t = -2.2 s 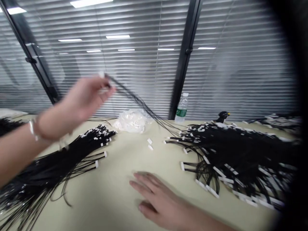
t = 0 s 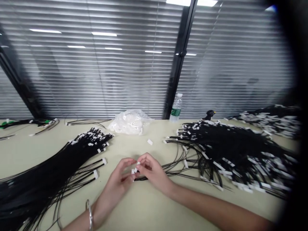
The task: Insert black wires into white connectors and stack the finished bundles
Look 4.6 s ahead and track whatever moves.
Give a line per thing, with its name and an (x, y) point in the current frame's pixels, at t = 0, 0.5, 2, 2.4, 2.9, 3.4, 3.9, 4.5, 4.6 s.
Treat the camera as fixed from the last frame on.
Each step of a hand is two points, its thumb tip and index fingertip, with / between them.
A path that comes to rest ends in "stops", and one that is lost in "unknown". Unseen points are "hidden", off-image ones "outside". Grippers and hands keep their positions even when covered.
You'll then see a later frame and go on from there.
black wire bundle with white connector: (166, 169) (168, 171) (142, 173) (160, 172) (145, 172) (158, 170) (157, 170) (171, 176) (172, 176)
left hand: (136, 173)/(135, 162) (137, 174)/(133, 164) (129, 172)/(137, 168) (128, 172)/(135, 169) (129, 171)/(134, 170) (129, 172)/(134, 168) (130, 172)/(133, 171) (135, 171)/(130, 169) (136, 172)/(130, 169)
right hand: (139, 165)/(140, 163) (138, 169)/(139, 166) (148, 167)/(140, 167) (198, 119)/(190, 109) (152, 168)/(151, 172) (173, 140)/(181, 146) (203, 111)/(210, 96) (144, 164)/(139, 165) (142, 166)/(141, 169)

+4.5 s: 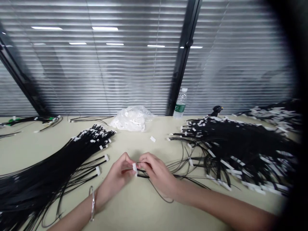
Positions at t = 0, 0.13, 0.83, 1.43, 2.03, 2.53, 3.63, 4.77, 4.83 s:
black wire bundle with white connector: (176, 175) (177, 175) (175, 172) (174, 174) (176, 175) (179, 176) (180, 177) (166, 171) (166, 171)
left hand: (137, 169)/(132, 167) (138, 170)/(133, 167) (139, 170)/(134, 168) (139, 171)/(136, 168) (139, 170)/(136, 168) (139, 171)/(138, 168) (140, 174)/(140, 173) (140, 171)/(140, 166) (140, 171)/(140, 165)
right hand: (146, 161)/(141, 162) (145, 164)/(143, 167) (146, 164)/(145, 168) (145, 166)/(145, 170) (146, 166)/(145, 172) (148, 171)/(145, 174) (144, 170)/(143, 173) (166, 136)/(162, 134) (166, 136)/(162, 134)

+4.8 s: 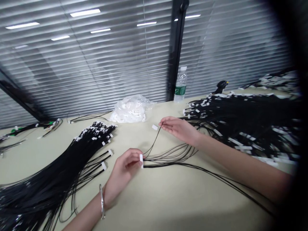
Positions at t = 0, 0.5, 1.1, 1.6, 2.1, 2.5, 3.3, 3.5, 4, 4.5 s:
black wire bundle with white connector: (171, 158) (172, 158) (154, 163) (152, 162) (152, 164) (169, 159) (156, 162) (166, 160) (169, 159) (164, 149)
left hand: (144, 162)/(143, 156) (144, 165)/(144, 159) (144, 164)/(143, 158) (144, 165)/(143, 160) (143, 166)/(142, 163) (142, 164)/(140, 161) stops
right hand: (167, 123)/(163, 121) (163, 129)/(160, 123) (154, 159)/(154, 163) (153, 159)/(154, 162) (153, 161)/(154, 163) (170, 128)/(161, 131) (161, 155)/(163, 159) (161, 143)/(159, 143) (228, 86)/(238, 71) (150, 160)/(148, 161)

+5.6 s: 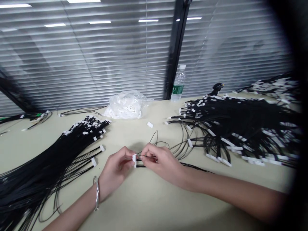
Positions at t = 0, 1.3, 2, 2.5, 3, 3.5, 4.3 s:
black wire bundle with white connector: (171, 150) (173, 153) (178, 156) (156, 165) (169, 168) (168, 169) (152, 166)
small white connector: (134, 158) (135, 161) (135, 163) (135, 161) (136, 164) stops
left hand: (135, 162)/(135, 160) (133, 163)/(137, 162) (132, 165)/(138, 163) (135, 164)/(137, 160) (139, 166)/(137, 163) stops
right hand: (145, 158)/(145, 160) (145, 160)/(144, 164) (143, 160)/(143, 164) (149, 154)/(146, 153) (157, 123)/(157, 131) (156, 140)/(156, 130) (153, 166)/(151, 169)

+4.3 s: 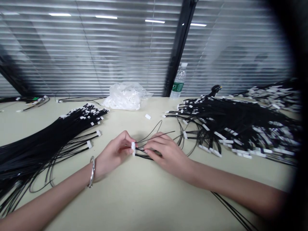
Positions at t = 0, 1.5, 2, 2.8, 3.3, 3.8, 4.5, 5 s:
black wire bundle with white connector: (147, 149) (146, 150) (156, 157) (162, 149) (151, 155) (153, 155) (152, 160) (154, 162)
right hand: (147, 149)/(146, 152) (149, 152)/(149, 154) (154, 149)/(150, 153) (214, 82)/(214, 78) (149, 143)/(148, 144) (151, 142)/(149, 142) (150, 148)/(151, 149) (150, 148)/(150, 150)

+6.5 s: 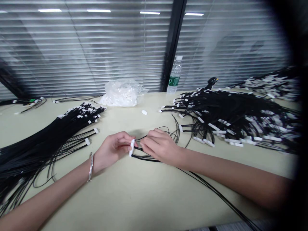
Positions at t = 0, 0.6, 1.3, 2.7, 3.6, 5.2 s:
black wire bundle with white connector: (149, 156) (149, 156) (162, 150) (158, 144) (155, 141) (142, 143)
small white connector: (132, 144) (132, 144) (133, 145) (116, 125) (121, 138) (119, 148)
left hand: (135, 148)/(136, 143) (135, 147)/(135, 145) (135, 148)/(135, 143) (112, 128)/(120, 126) (125, 145)/(127, 142) (121, 155)/(127, 151)
right hand: (143, 143)/(146, 146) (142, 144)/(147, 148) (161, 112)/(164, 115) (154, 103)/(157, 104) (160, 95)/(159, 91) (151, 161)/(156, 166)

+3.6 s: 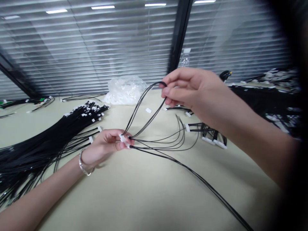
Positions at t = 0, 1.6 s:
black wire bundle with white connector: (159, 142) (144, 144)
small white connector: (122, 138) (119, 148)
left hand: (127, 145)/(129, 142) (122, 156)/(127, 152)
right hand: (164, 91)/(163, 87) (153, 164)/(159, 170)

